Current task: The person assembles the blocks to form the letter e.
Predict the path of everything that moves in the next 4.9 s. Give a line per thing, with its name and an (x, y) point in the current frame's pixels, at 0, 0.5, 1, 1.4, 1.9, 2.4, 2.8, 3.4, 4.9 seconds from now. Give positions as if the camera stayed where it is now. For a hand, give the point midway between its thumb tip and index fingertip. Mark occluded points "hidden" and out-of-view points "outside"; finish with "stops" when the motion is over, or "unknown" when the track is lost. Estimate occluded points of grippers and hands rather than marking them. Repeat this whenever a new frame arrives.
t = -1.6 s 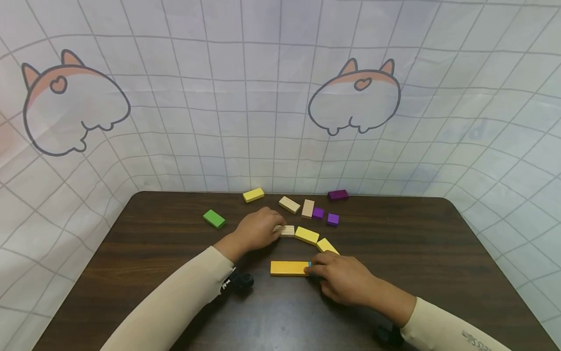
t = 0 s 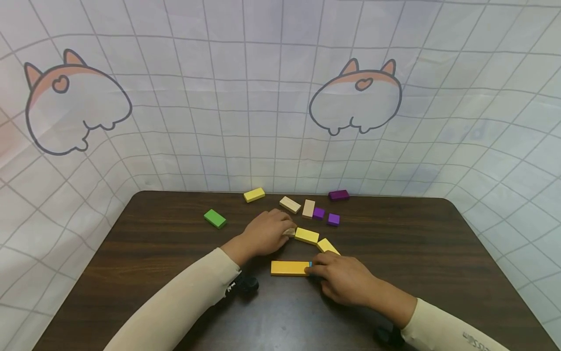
plain wooden rectangular block: (290, 205) (290, 205) (290, 205) (290, 205) (292, 205) (292, 206) (292, 206) (291, 208) (276, 218)
left hand: (292, 230) (285, 231) (287, 231) (285, 219) (287, 209) (289, 207) (289, 209) (288, 209) (273, 218)

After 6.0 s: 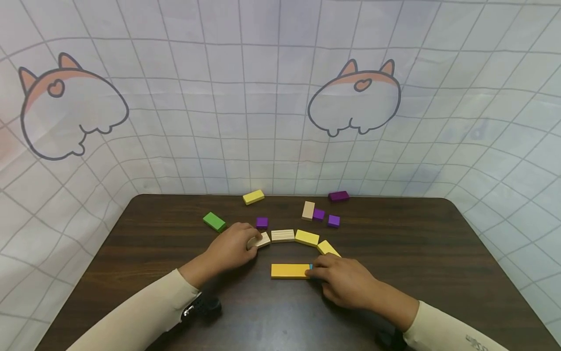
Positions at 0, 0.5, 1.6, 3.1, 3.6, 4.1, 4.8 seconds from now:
left hand: (258, 240) (259, 242) (262, 246) (250, 224) (234, 219) (222, 219) (218, 222)

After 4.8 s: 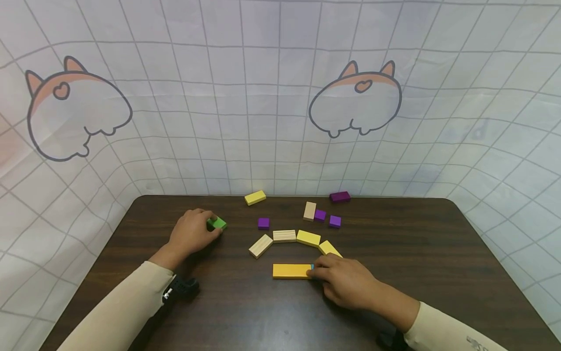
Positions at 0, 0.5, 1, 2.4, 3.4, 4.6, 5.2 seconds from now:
green rectangular block: (217, 223) (220, 226) (229, 232) (243, 265) (250, 272) stops
left hand: (220, 222) (223, 225) (231, 234) (244, 265) (250, 271) (257, 260) (256, 263)

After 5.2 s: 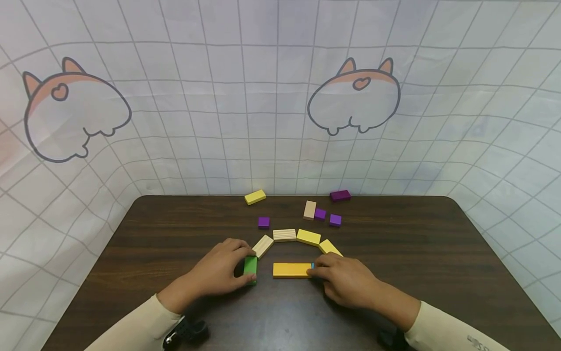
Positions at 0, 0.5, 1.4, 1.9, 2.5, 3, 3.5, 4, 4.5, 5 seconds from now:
small purple square block: (264, 222) (264, 222) (264, 222) (264, 222) (264, 223) (264, 223) (263, 222) (260, 225) (262, 239) (264, 255)
left hand: (256, 263) (253, 270) (254, 244) (258, 227) (262, 221) (263, 220) (262, 220) (259, 224) (260, 238) (262, 253)

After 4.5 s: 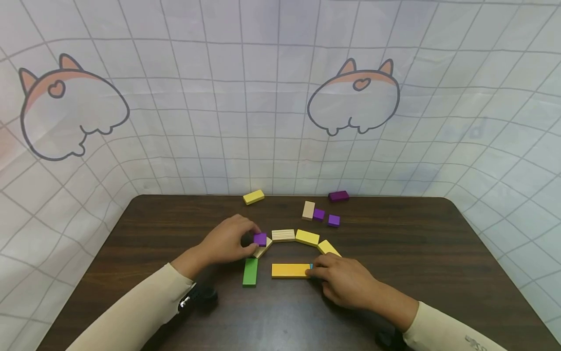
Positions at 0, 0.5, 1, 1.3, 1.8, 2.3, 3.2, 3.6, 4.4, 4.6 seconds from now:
small purple square block: (260, 239) (263, 255) (263, 262) (264, 267) stops
left hand: (259, 238) (261, 253) (261, 259) (262, 263) (263, 264) (264, 264) (253, 226) (251, 213) (249, 205) (250, 205)

